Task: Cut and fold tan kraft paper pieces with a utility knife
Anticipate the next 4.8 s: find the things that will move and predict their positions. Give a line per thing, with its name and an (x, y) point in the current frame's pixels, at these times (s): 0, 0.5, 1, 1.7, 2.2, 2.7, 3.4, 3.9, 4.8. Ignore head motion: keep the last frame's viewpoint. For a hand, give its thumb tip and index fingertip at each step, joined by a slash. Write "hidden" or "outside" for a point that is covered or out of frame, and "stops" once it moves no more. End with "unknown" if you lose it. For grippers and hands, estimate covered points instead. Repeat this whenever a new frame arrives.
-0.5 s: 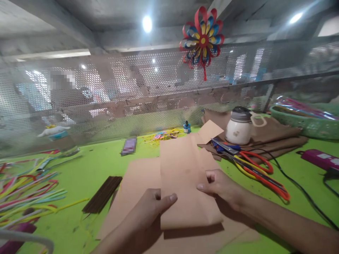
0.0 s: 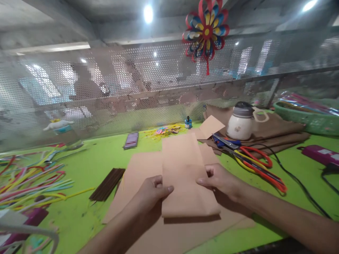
folded tan kraft paper sheet: (186, 176) (187, 173) (189, 175) (189, 177) (185, 184) (181, 188) (185, 189) (185, 185) (190, 180)
left hand: (182, 188)/(181, 183) (200, 219)/(196, 196) (213, 252)/(207, 204) (212, 247)/(207, 203) (213, 246)/(209, 211) (200, 225)/(197, 221) (188, 230)/(189, 234) (186, 229)/(194, 223) (184, 227)/(194, 223)
right hand: (196, 183)/(194, 181) (194, 185)/(193, 185) (196, 173)/(198, 176) (188, 150)/(186, 147) (198, 188)/(190, 185) (198, 202)/(190, 202) (198, 218)/(186, 212) (196, 215)/(183, 208) (202, 175)/(204, 176)

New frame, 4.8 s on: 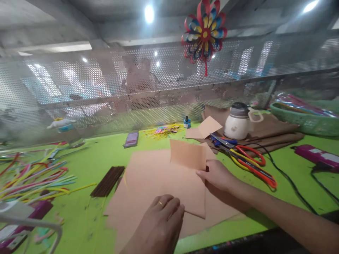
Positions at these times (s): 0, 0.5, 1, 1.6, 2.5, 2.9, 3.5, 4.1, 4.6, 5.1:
folded tan kraft paper sheet: (186, 176) (178, 171) (175, 164) (175, 164) (178, 174) (183, 175) (180, 175) (177, 173) (181, 177) (182, 176)
left hand: (179, 218)/(188, 214) (159, 158)/(160, 160) (165, 162)/(168, 166) (165, 163)/(169, 164) (169, 171)/(171, 175) (168, 174)/(170, 179) (163, 177)/(162, 178) (177, 202)/(184, 193) (175, 203)/(183, 190) (173, 201)/(183, 186)
right hand: (198, 172)/(200, 173) (188, 164)/(185, 162) (185, 158)/(185, 166) (185, 161)/(189, 168) (188, 167)/(196, 174) (192, 171)/(191, 167) (186, 202)/(179, 192) (187, 213)/(179, 194) outside/(177, 219) (193, 237)/(191, 211)

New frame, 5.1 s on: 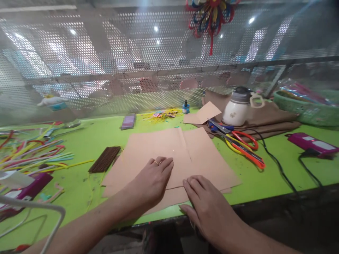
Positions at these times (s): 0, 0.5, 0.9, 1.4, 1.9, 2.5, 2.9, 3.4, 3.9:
red and black utility knife: (246, 152) (246, 152) (246, 152) (246, 152) (246, 152) (238, 147) (233, 145) (206, 143) (219, 170)
left hand: (166, 177)/(176, 166) (167, 179)/(175, 168) (166, 178)/(175, 169) (170, 175)/(175, 169) (168, 175)/(175, 167) (174, 172)/(174, 169) (176, 164)/(173, 162) stops
right hand: (181, 206)/(181, 186) (170, 217)/(172, 187) (193, 208)/(193, 188) (141, 231)/(153, 192) (148, 234)/(158, 194) (220, 155)/(216, 156) (241, 149)/(240, 151) (211, 145)/(207, 144) (222, 173)/(214, 170)

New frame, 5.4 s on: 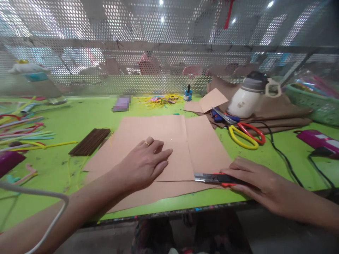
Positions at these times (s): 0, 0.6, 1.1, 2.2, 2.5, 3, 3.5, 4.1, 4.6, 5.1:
red and black utility knife: (225, 180) (223, 184) (228, 182) (226, 190) (225, 193) (217, 192) (209, 191) (210, 195) (201, 192) (199, 196)
left hand: (168, 161)/(171, 155) (168, 162)/(172, 155) (173, 165)/(174, 160) (165, 175)/(170, 161) (165, 175)/(170, 161) (166, 176)/(169, 161) (165, 175)/(170, 162) (165, 176)/(169, 163) (163, 162)/(170, 162) (164, 162)/(172, 163)
right hand: (236, 186)/(220, 177) (233, 191)/(216, 181) (238, 188)/(221, 179) (237, 198)/(219, 187) (236, 200)/(219, 188) (228, 199)/(213, 189) (218, 197)/(203, 188) (221, 201)/(206, 194) (210, 197)/(198, 192) (208, 201)/(198, 199)

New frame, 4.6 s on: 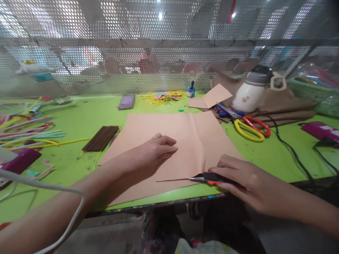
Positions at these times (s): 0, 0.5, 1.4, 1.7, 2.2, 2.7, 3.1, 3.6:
red and black utility knife: (214, 179) (212, 183) (195, 184) (190, 184) (186, 208) (222, 131) stops
left hand: (174, 154)/(180, 155) (175, 154)/(182, 155) (174, 157)/(181, 158) (174, 157)/(181, 157) (174, 157)/(181, 157) (173, 156)/(178, 154) (169, 153)/(176, 147) (169, 152)/(177, 143)
right hand: (222, 184)/(209, 180) (220, 188)/(210, 186) (205, 189)/(196, 189) (201, 188)/(191, 187) (202, 205)/(193, 205) (224, 133)/(220, 131) (196, 146)/(191, 133) (193, 151)/(187, 133)

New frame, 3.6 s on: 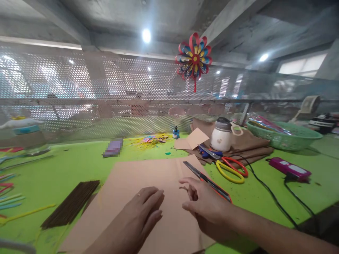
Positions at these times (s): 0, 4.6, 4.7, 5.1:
small tan kraft paper piece: (197, 138) (183, 144) stops
left hand: (160, 212)/(168, 199) (153, 215)/(162, 210) stops
right hand: (185, 206)/(178, 183) (179, 146)/(180, 143) (180, 147)/(180, 144) (180, 150)/(182, 146)

